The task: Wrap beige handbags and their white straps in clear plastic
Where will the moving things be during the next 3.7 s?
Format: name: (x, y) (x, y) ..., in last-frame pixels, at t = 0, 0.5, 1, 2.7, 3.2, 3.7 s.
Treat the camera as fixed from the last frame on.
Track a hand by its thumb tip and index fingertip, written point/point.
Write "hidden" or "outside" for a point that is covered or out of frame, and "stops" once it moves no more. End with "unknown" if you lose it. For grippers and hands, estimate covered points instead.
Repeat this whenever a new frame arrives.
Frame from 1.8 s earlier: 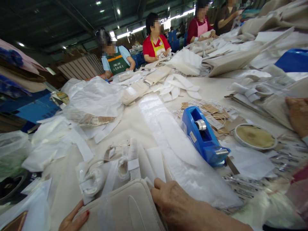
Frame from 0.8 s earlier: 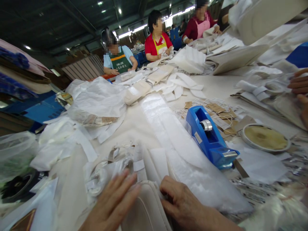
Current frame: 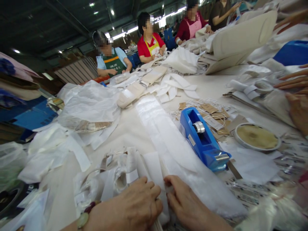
beige handbag with wrapped straps: (120, 199) (120, 195) (120, 197) hidden hidden (111, 202)
left hand: (155, 219)/(155, 217) (151, 230)/(153, 216) outside/(156, 224) unknown
right hand: (173, 195)/(163, 183) (166, 187)/(160, 187) (157, 181)/(152, 186) unknown

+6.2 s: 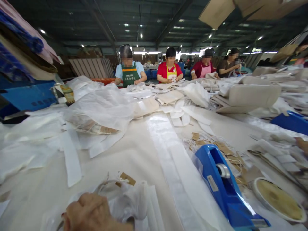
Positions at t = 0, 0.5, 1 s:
white foam wrapping strip: (193, 189) (187, 170) hidden
left hand: (157, 210)/(160, 212) (188, 164)/(174, 157) (11, 211)/(44, 176)
right hand: (57, 227)/(68, 223) outside/(73, 220) unknown

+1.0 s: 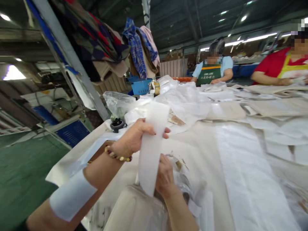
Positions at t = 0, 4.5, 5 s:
beige handbag with wrapped straps: hidden (145, 193) (130, 189)
white foam wrapping strip: (153, 148) (123, 202) (120, 188)
left hand: (158, 135)/(164, 128) (153, 154)/(152, 163) (105, 203)/(120, 196)

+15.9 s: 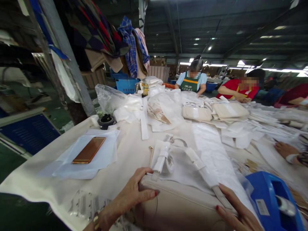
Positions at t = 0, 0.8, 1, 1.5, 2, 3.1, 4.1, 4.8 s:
beige handbag with wrapped straps: (183, 202) (178, 200) (177, 199) (176, 198) (173, 199) (175, 195) (183, 193) (174, 187)
left hand: (155, 193)/(154, 174) (156, 182)/(151, 182) (157, 178)/(154, 178) (160, 170)/(153, 170) (159, 171)/(152, 172) (182, 144)/(184, 146) (180, 147)/(181, 147) (185, 151)/(181, 149)
right hand: (218, 203)/(214, 185) (204, 188)/(205, 193) (201, 183)/(200, 189) (196, 178)/(199, 187) (200, 182)/(199, 174) (181, 191)/(178, 177) (193, 157)/(192, 157) (180, 181)/(183, 170)

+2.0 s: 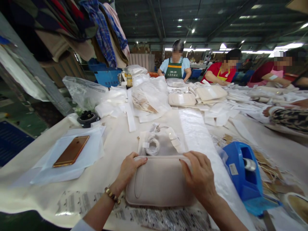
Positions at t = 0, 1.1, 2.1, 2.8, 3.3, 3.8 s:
beige handbag with wrapped straps: (160, 178) (163, 175) (171, 172) (163, 169) (163, 160) hidden
left hand: (146, 157)/(141, 159) (167, 129)/(169, 131) (167, 133)/(168, 133) (172, 136)/(168, 134) (165, 134)/(166, 134) unknown
right hand: (182, 159)/(181, 153) (167, 171)/(164, 159) (177, 139)/(178, 140) (167, 162)/(169, 152) (178, 169)/(178, 159) outside/(305, 212)

